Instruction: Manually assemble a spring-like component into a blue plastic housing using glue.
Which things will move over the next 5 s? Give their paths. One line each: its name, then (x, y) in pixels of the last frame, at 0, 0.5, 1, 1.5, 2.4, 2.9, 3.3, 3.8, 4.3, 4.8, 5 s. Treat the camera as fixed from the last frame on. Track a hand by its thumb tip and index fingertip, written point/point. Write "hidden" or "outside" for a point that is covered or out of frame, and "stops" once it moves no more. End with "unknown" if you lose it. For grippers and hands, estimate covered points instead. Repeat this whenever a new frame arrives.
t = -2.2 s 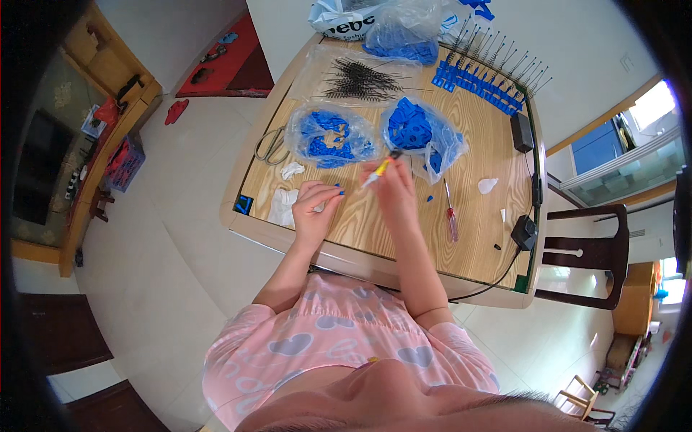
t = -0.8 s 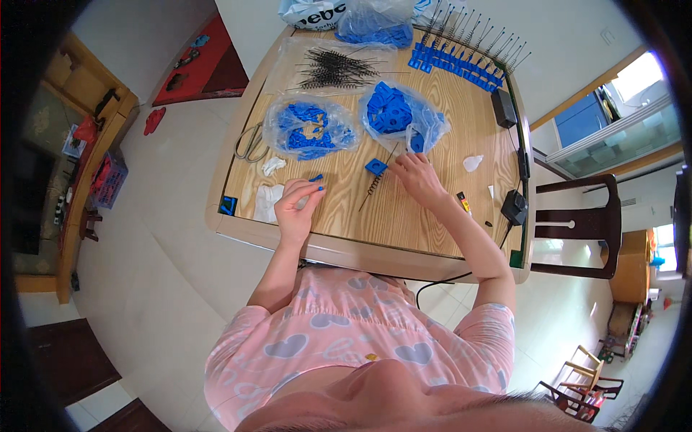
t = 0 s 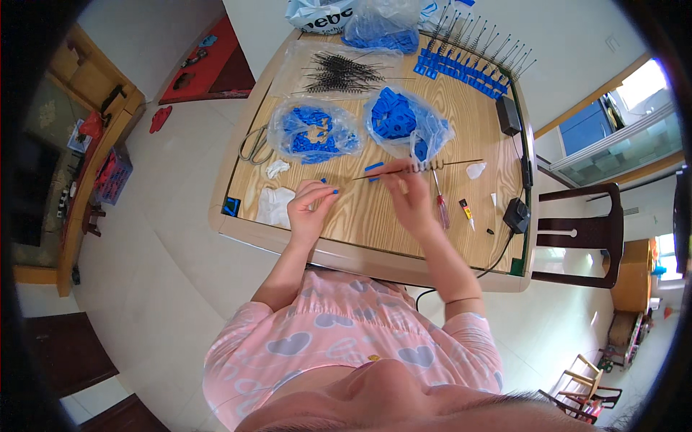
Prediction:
black coiled wire spring: (425, 166) (393, 153) (388, 153) (384, 153) (388, 152) (386, 152) (367, 155) (353, 157) (343, 140) (346, 129) (345, 126)
tiny blue plastic cap: (335, 192) (335, 197) (335, 195) (335, 195) (335, 195) (336, 193) (337, 195) (337, 194) (329, 176) (328, 163) (327, 161)
left hand: (336, 197)/(334, 191) (335, 202)/(334, 193) (335, 201)/(334, 192) (334, 200)/(333, 192) (336, 200)/(334, 191) (336, 200)/(334, 191) (336, 200)/(335, 192) (335, 200)/(334, 192) (328, 182)/(327, 174) (322, 171)/(321, 164) (323, 169)/(322, 163)
right hand: (386, 175)/(381, 174) (362, 176)/(359, 170) (359, 176)/(357, 171) (356, 176)/(355, 173) (358, 176)/(357, 175) (358, 175)/(357, 174) (348, 180)/(350, 173) (342, 182)/(347, 177) (335, 165)/(340, 160) (333, 157)/(339, 151) (333, 155)/(340, 149)

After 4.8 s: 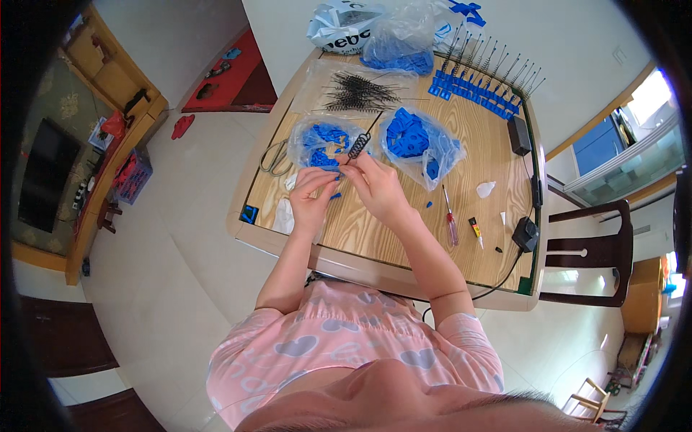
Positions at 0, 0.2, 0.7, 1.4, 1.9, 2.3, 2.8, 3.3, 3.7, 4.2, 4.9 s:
black coiled wire spring: (359, 145) (358, 142) (362, 153) (368, 161) (385, 198) (389, 201) stops
tiny blue plastic cap: (342, 177) (341, 175) (341, 176) (357, 193) (370, 209) stops
left hand: (336, 184)/(335, 178) (337, 183)/(336, 176) (338, 183)/(336, 177) (355, 199)/(353, 193) (368, 217)/(368, 212) (362, 219)/(375, 215) (361, 223)/(375, 214) stops
right hand: (346, 170)/(352, 165) (346, 169)/(353, 163) (348, 174)/(352, 170) (363, 185)/(362, 179) (379, 208)/(377, 203) (382, 211)/(383, 208) stops

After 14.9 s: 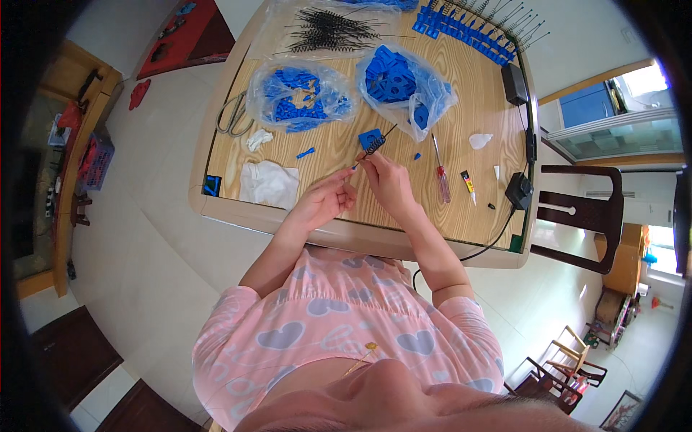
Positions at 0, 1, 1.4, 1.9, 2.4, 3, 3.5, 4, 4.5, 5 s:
black coiled wire spring: (375, 145) (377, 147) (376, 148) (382, 143) (377, 136) (369, 136) (375, 138) (372, 141) (363, 142) (359, 141)
right hand: (366, 163)/(364, 158) (365, 164)/(366, 161) (365, 165)/(365, 160) (365, 158)/(365, 154) (364, 154)/(371, 138) (367, 148)/(369, 142) (367, 148)/(373, 138) (366, 149)/(371, 143) (358, 151)/(363, 143) (359, 149)/(361, 144)

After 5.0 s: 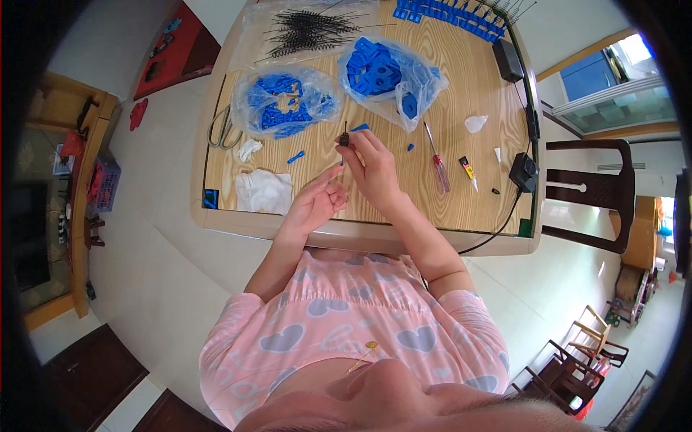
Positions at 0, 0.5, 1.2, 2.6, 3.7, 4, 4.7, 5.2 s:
black coiled wire spring: (344, 139) (355, 135) (357, 138) (354, 138) (354, 140) (353, 141) (371, 154) (369, 157)
right hand: (345, 148)/(347, 142) (352, 148)/(350, 141) (355, 147)/(351, 143) (350, 149)/(351, 144) (350, 151)/(352, 147) (351, 152)/(352, 147) (362, 161)/(361, 155) (361, 162)/(359, 157)

